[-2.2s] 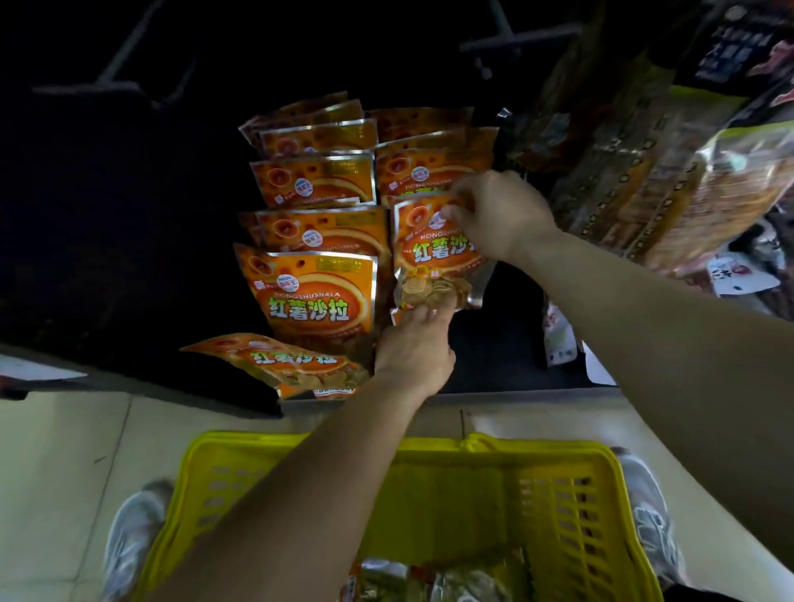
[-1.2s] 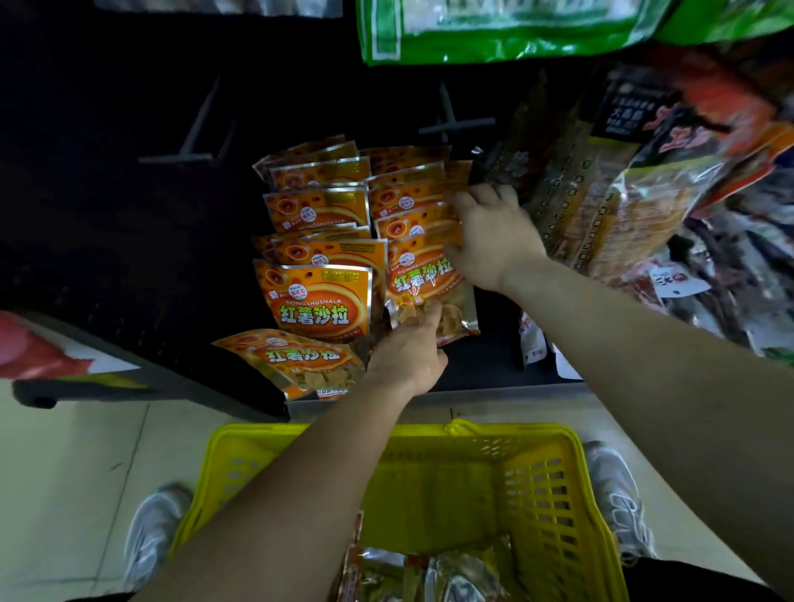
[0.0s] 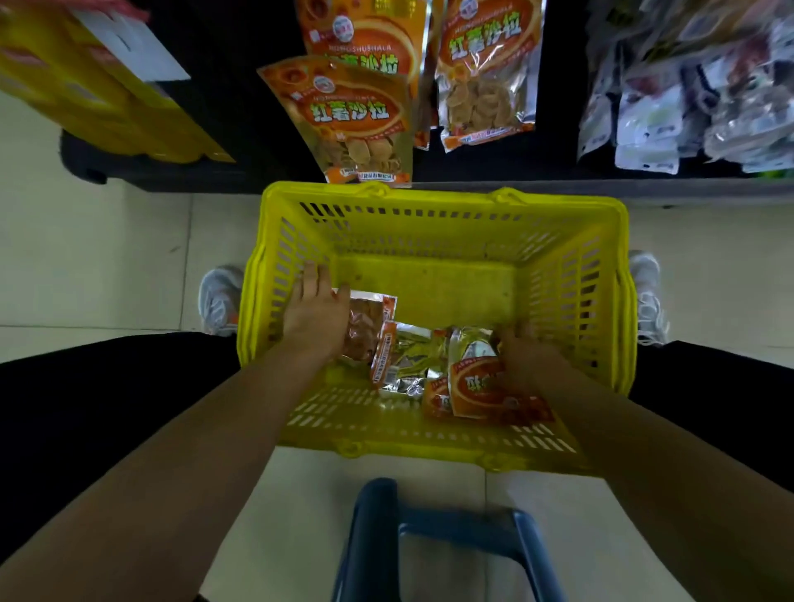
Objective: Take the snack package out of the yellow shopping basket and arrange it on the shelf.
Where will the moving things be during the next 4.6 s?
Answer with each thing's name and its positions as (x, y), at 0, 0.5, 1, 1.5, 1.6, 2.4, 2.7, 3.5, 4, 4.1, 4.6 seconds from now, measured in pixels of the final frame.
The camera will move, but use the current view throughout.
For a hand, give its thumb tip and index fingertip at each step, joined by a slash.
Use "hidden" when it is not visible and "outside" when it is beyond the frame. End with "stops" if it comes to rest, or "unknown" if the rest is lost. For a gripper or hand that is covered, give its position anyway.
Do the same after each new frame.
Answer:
orange sweet potato snack pouch: (362, 326) (354, 341) (377, 320) (354, 276) (348, 257) (354, 192) (394, 76) (444, 50) (480, 36) (479, 29) (472, 27)
orange sweet potato snack pouch: (481, 375) (440, 363) (442, 344) (445, 304) (450, 286) (474, 221) (470, 173) (439, 169) (450, 184) (445, 183) (435, 182)
left hand: (342, 331)/(340, 280) (323, 328)/(343, 295) (374, 314)/(382, 284) (377, 249)/(366, 255) (377, 233)/(367, 239) (439, 152)/(415, 158) (422, 106)/(397, 95) (362, 100)/(401, 57) (424, 95)/(454, 60) (418, 85)/(447, 45) (390, 88)/(407, 36)
right hand: (486, 385)/(501, 343) (442, 420)/(452, 337) (454, 395)/(448, 383) (438, 296)/(434, 295) (435, 281)/(432, 282) (428, 134)/(453, 133) (467, 56)/(516, 68) (501, 98)/(529, 81) (485, 54)/(532, 74) (480, 59)/(521, 70) (503, 53)/(525, 47)

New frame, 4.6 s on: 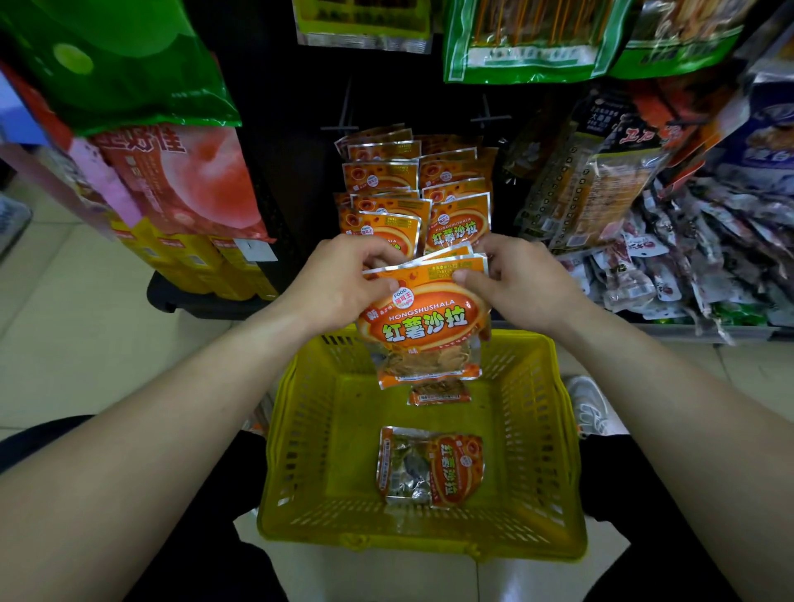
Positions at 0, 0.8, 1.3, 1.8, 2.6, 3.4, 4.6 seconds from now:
orange sweet potato snack pouch: (440, 253) (425, 318) (416, 325) (434, 330) (501, 253) (457, 236) (471, 220)
orange sweet potato snack pouch: (424, 320) (425, 323) (416, 329) (433, 333) (504, 274) (457, 252) (461, 264)
left hand: (400, 283)/(408, 262) (402, 289)/(418, 266) (403, 293)/(423, 279) (401, 304)/(405, 292) (398, 316)/(399, 298) (460, 294)/(465, 265) (391, 412)/(387, 392)
right hand: (454, 270)/(466, 265) (451, 271)/(458, 271) (448, 291)/(464, 287) (447, 292)/(443, 286) (529, 248)/(527, 245) (469, 227)/(457, 212) (475, 398)/(478, 367)

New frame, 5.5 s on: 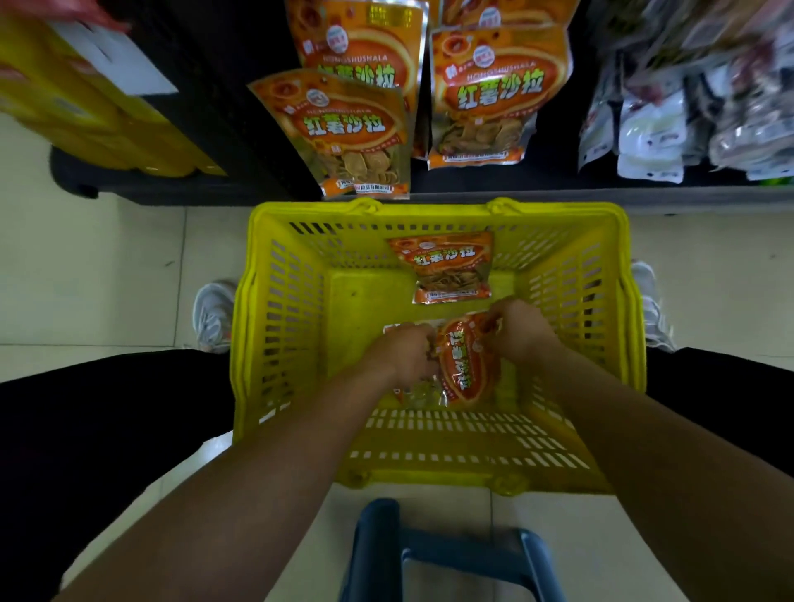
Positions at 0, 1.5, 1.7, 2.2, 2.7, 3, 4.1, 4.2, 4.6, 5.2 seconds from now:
orange sweet potato snack pouch: (447, 267) (436, 259) (442, 270) (454, 286) (505, 270) (499, 281) (436, 167) (437, 171) (437, 167) (417, 178)
orange sweet potato snack pouch: (449, 361) (416, 297) (399, 289) (395, 284) (360, 264) (353, 242) (435, 143) (436, 148) (440, 147) (420, 161)
left hand: (441, 367)/(434, 340) (385, 291)/(396, 285) (368, 273)/(383, 275) (363, 265)/(371, 262) (333, 227)/(343, 217) (340, 157)/(368, 152) outside outside outside (402, 43)/(427, 1)
right hand: (486, 341)/(483, 332) (443, 294)/(452, 253) (468, 291)/(464, 238) (481, 273)/(483, 265) (548, 243)/(540, 249) (576, 200)/(574, 202) outside outside outside/(556, 7) (462, 84)/(477, 92)

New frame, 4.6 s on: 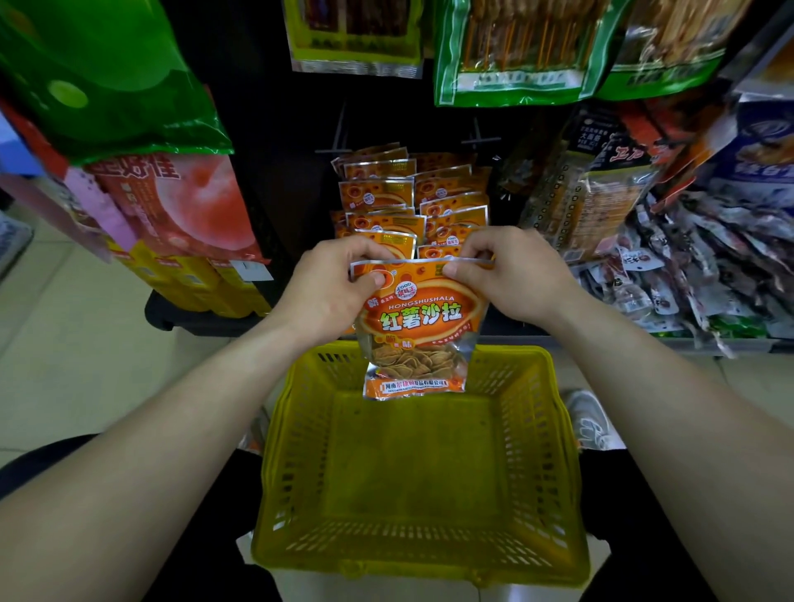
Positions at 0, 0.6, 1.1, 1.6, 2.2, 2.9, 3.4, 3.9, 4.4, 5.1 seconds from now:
orange sweet potato snack pouch: (418, 326) (408, 331) (418, 341) (456, 337) (507, 288) (458, 284) (455, 295) stops
orange sweet potato snack pouch: (417, 323) (408, 327) (418, 337) (456, 333) (507, 284) (459, 281) (455, 292) stops
left hand: (388, 269)/(399, 254) (399, 283)/(410, 272) (406, 290)/(417, 283) (397, 292)/(399, 275) (410, 324)/(413, 319) (455, 312)/(461, 300) (451, 324)/(454, 309) (433, 335)/(448, 313) (444, 339)/(448, 314) (465, 342)/(468, 328)
right hand: (442, 264)/(462, 274) (426, 298)/(433, 300) (422, 303)/(431, 304) (461, 285)/(458, 273) (519, 248)/(521, 245) (458, 256)/(455, 247) (457, 273)/(456, 258) (459, 265)/(457, 255) stops

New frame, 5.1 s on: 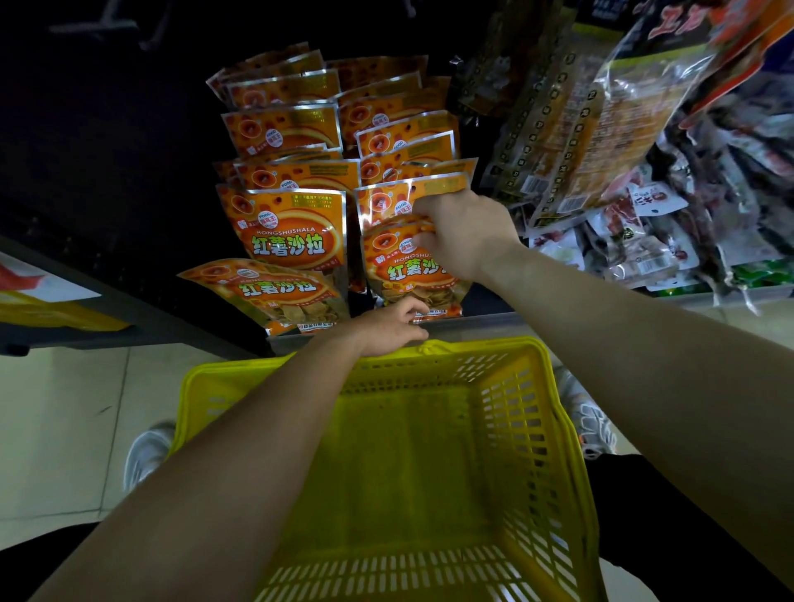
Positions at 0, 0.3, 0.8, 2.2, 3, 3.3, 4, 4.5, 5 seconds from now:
orange sweet potato snack pouch: (399, 199) (399, 199) (399, 199) (455, 189) (445, 186) (446, 187) (430, 191) (438, 188) (412, 204)
orange sweet potato snack pouch: (413, 267) (412, 271) (417, 303) (428, 259) (425, 259) (424, 261) (412, 263) stops
orange sweet potato snack pouch: (413, 263) (412, 267) (418, 294) (426, 258) (419, 260) (418, 262) (405, 265) stops
left hand: (431, 335)/(434, 312) (424, 332)/(423, 304) (402, 323)/(399, 280) (400, 258)/(416, 171) (404, 252)/(400, 192) (409, 255)/(400, 183) (399, 252)/(386, 181) (401, 255)/(402, 170) (392, 236)/(390, 127)
right hand: (412, 234)/(409, 212) (413, 240)/(416, 218) (423, 287)/(423, 229) (429, 293)/(471, 202) (422, 280)/(479, 209) (425, 274)/(469, 223) (419, 273)/(459, 215) (409, 277)/(467, 219) (413, 254)/(430, 134)

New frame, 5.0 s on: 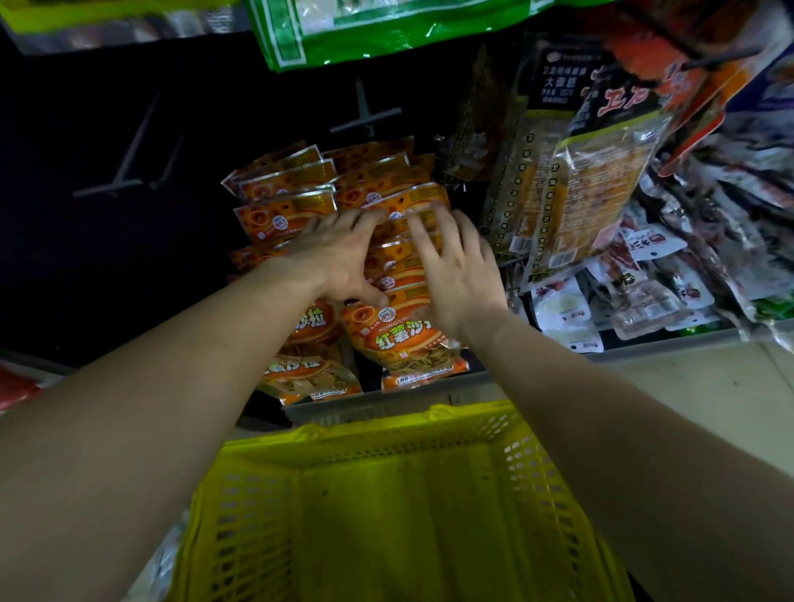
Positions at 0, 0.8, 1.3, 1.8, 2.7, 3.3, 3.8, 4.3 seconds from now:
orange sweet potato snack pouch: (399, 279) (384, 262) stops
orange sweet potato snack pouch: (304, 372) (304, 372) (304, 372) (304, 372) (320, 332) (327, 332) (328, 335) (321, 332)
left hand: (390, 304)/(380, 205) (383, 208)/(395, 185) (391, 203)/(401, 187) (304, 240)/(303, 208) (289, 352)/(248, 269) (304, 327)/(267, 249) (305, 327)/(269, 249) (303, 335)/(266, 240)
right hand: (412, 319)/(415, 210) (415, 302)/(406, 179) (416, 302)/(416, 187) (409, 337)/(397, 222) (302, 361)/(298, 280) (313, 339)/(295, 233) (311, 326)/(289, 245) (305, 324)/(297, 229)

